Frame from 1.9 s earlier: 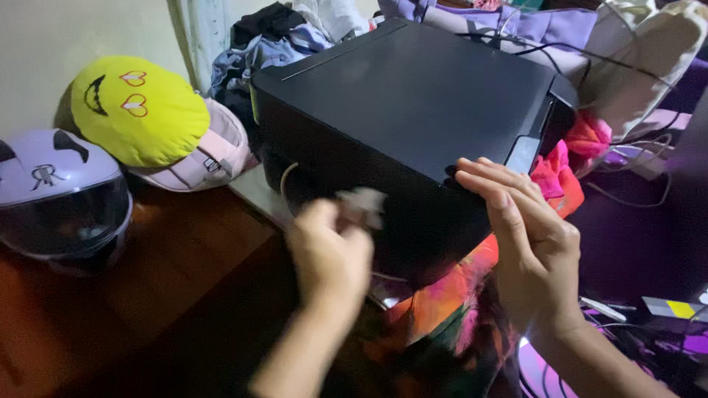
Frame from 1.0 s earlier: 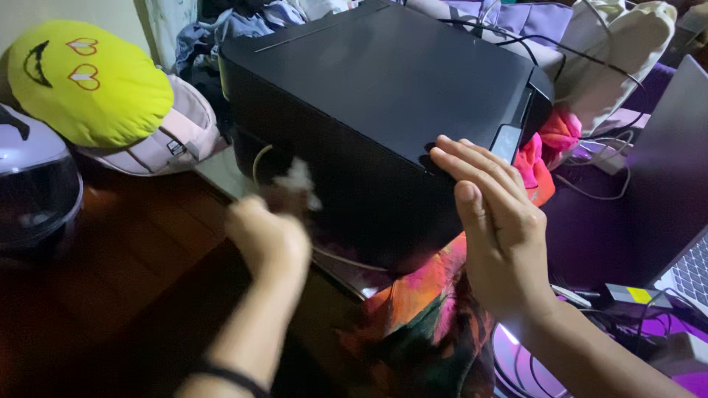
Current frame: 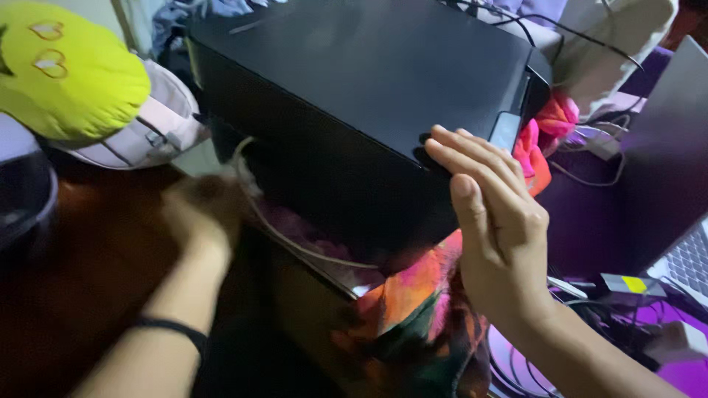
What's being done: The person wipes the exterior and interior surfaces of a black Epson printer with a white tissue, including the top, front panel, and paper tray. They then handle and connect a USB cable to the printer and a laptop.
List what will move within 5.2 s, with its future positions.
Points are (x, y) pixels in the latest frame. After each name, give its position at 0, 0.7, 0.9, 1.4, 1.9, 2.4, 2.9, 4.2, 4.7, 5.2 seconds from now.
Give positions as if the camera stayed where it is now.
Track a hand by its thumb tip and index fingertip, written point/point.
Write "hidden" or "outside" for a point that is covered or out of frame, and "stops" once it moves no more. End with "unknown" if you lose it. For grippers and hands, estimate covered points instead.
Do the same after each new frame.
white tissue: (237, 185) (204, 133) (224, 139) (242, 160) (267, 184) (347, 241) (216, 32) (368, 112) (431, 56) (483, 37)
left hand: (195, 181)/(211, 175) (191, 133)/(177, 126) (187, 135)/(167, 115) (214, 189)/(210, 182) (251, 208)/(244, 210) (338, 259)/(336, 253) (211, 25)/(196, 25) (355, 107)/(333, 103) (382, 133)/(281, 62) (350, 139)/(250, 47)
right hand: (454, 168)/(432, 140) (444, 175)/(424, 144) (446, 171)/(423, 143) (445, 172)/(427, 140) (439, 172)/(421, 143) (438, 173)/(420, 141) (444, 175)/(427, 141) (382, 133)/(350, 90) (452, 64)/(457, 64) (486, 46)/(471, 35)

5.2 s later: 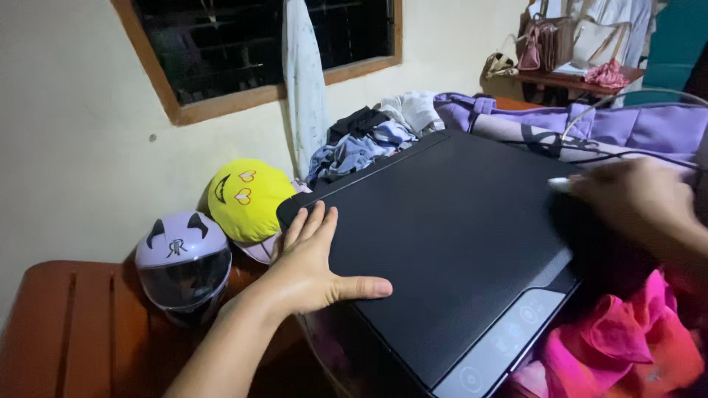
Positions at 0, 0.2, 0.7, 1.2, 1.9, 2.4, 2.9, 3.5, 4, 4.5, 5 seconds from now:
white tissue: (561, 185) (411, 283) (592, 373) (644, 378) outside outside outside outside outside outside outside
pink and orange floral cloth: (614, 343) (614, 343) (623, 337) (634, 372) outside stops
black printer paper output tray: hidden hidden hidden hidden hidden hidden (528, 314) (582, 387) (607, 397) (581, 389) outside
left hand: (381, 298)/(326, 210) (378, 300)/(321, 211) (547, 387)/(504, 318) outside outside/(554, 376) (574, 394)/(557, 374) outside/(542, 386) outside outside outside outside
right hand: (565, 195)/(547, 182) (460, 291)/(449, 277) (621, 370)/(600, 360) (680, 381)/(647, 363) (570, 397)/(568, 395) (561, 346)/(540, 361) (503, 332)/(498, 353) outside outside outside outside/(698, 394)

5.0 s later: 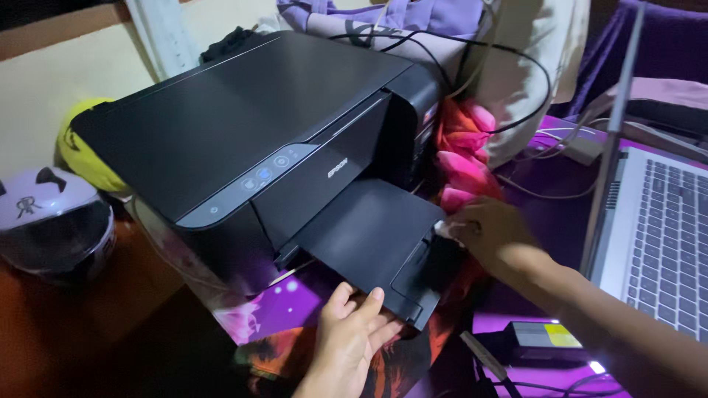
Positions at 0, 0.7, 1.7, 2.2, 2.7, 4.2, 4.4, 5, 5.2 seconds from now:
white tissue: (445, 230) (382, 297) (346, 274) (325, 249) (313, 246) (301, 243) (360, 193) (345, 255) (408, 191)
black printer paper output tray: (376, 241) (368, 235) (371, 227) (405, 221) (390, 216) (397, 228) (372, 256) (390, 227) (378, 241)
left hand: (375, 289)/(379, 285) (369, 287)/(377, 282) (375, 294)/(378, 287) (321, 257)/(331, 253) (321, 261)/(332, 258) (318, 269)/(329, 257) (323, 267)/(325, 264) (322, 266)/(326, 261) (333, 275)/(336, 268)
right hand: (448, 227)/(449, 225) (401, 301)/(391, 292) (376, 282)/(365, 275) (350, 256)/(337, 248) (339, 254)/(321, 244) (334, 262)/(304, 244) (362, 229)/(353, 205) (373, 284)/(361, 275) (396, 220)/(392, 212)

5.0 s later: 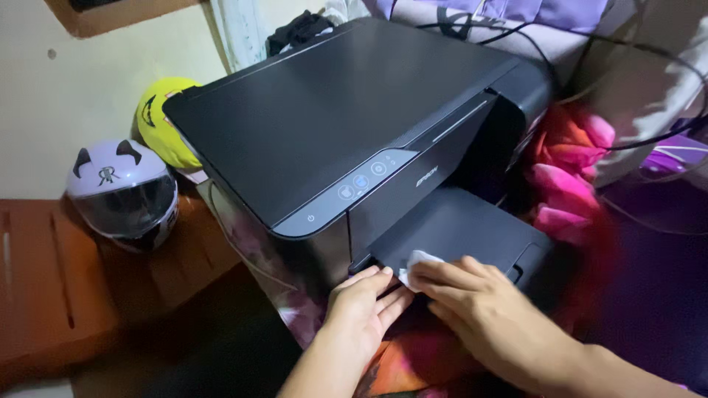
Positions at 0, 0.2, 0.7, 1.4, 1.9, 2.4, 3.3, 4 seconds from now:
white tissue: (418, 266) (498, 203) (553, 241) (587, 243) (498, 318) (479, 311) hidden (498, 329)
black printer paper output tray: (465, 238) (449, 251) (479, 253) (453, 250) (455, 245) (448, 246) (457, 256) (460, 250)
left hand: (385, 271)/(387, 264) (396, 282)/(397, 274) (461, 289)/(407, 227) (540, 336)/(543, 306) (454, 302)/(448, 306) (454, 306)/(448, 312) (455, 308)/(447, 315) (469, 321)/(469, 317)
right hand: (449, 303)/(435, 291) (480, 234)/(475, 224) (572, 261)/(552, 243) (613, 271)/(584, 239) (533, 330)/(503, 309) (502, 323)/(489, 313) (523, 284)/(522, 281) (533, 351)/(512, 333)

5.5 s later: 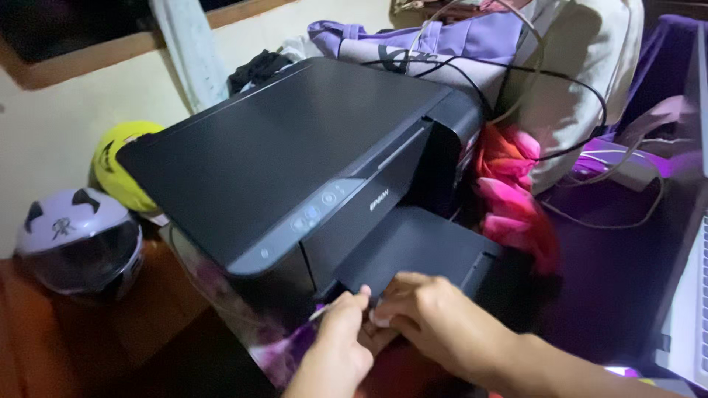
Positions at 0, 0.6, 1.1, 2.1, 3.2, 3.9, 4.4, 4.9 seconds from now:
white tissue: (378, 317) (402, 229) (365, 259) (429, 129) (400, 168) (448, 236) (459, 237) (484, 208)
black printer paper output tray: (426, 254) (419, 278) (444, 248) (437, 307) stops
black Epson printer front cover: (368, 208) (368, 208) (368, 208) (405, 178) (375, 206) (401, 232) (399, 241) (407, 244)
left hand: (368, 284)/(375, 282) (379, 288)/(395, 282) (378, 298)/(389, 279) (393, 228)/(389, 199) (335, 211)/(335, 221) (350, 261)/(368, 250) (353, 294)/(369, 276) (360, 300)/(374, 286)
right hand: (416, 319)/(398, 315) (421, 239)/(412, 224) (387, 288)/(362, 276) (438, 136)/(418, 124) (399, 165)/(387, 153) (451, 239)/(433, 227) (452, 227)/(442, 219) (496, 222)/(478, 203)

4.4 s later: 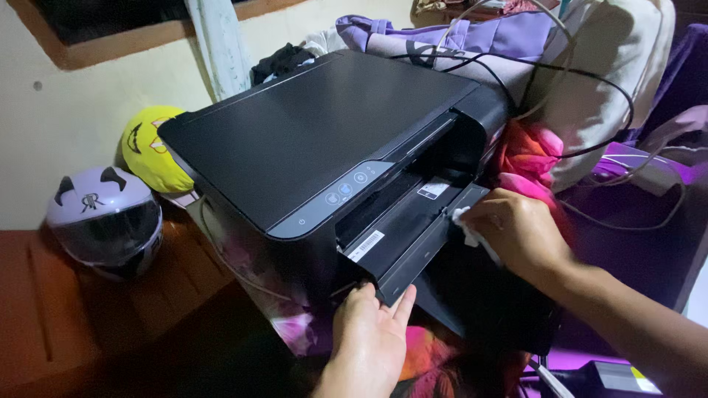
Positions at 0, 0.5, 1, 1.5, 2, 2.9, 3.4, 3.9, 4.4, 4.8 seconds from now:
white tissue: (470, 227) (492, 204) (443, 189) (432, 200) (355, 255) (413, 189) (429, 177) (372, 220) (394, 202) (343, 243)
black Epson printer front cover: (409, 234) (416, 237) (407, 238) (405, 242) (429, 222) (403, 242) (410, 244) (396, 265) (407, 253) (438, 224)
left hand: (366, 281)/(381, 266) (373, 288)/(385, 276) (370, 291)/(383, 282) (370, 292)/(384, 281) (367, 296)/(383, 278) (369, 288)/(386, 276) (372, 289)/(388, 274) (372, 289)/(385, 280) (356, 276)/(367, 276) (358, 269)/(365, 267)
right hand: (464, 217)/(454, 210) (504, 217)/(487, 200) (456, 197)/(444, 191) (437, 206)/(430, 196) (369, 277)/(354, 268) (419, 200)/(405, 193) (433, 191)/(430, 178) (380, 228)/(368, 222) (403, 205)/(397, 201) (358, 256)/(350, 250)

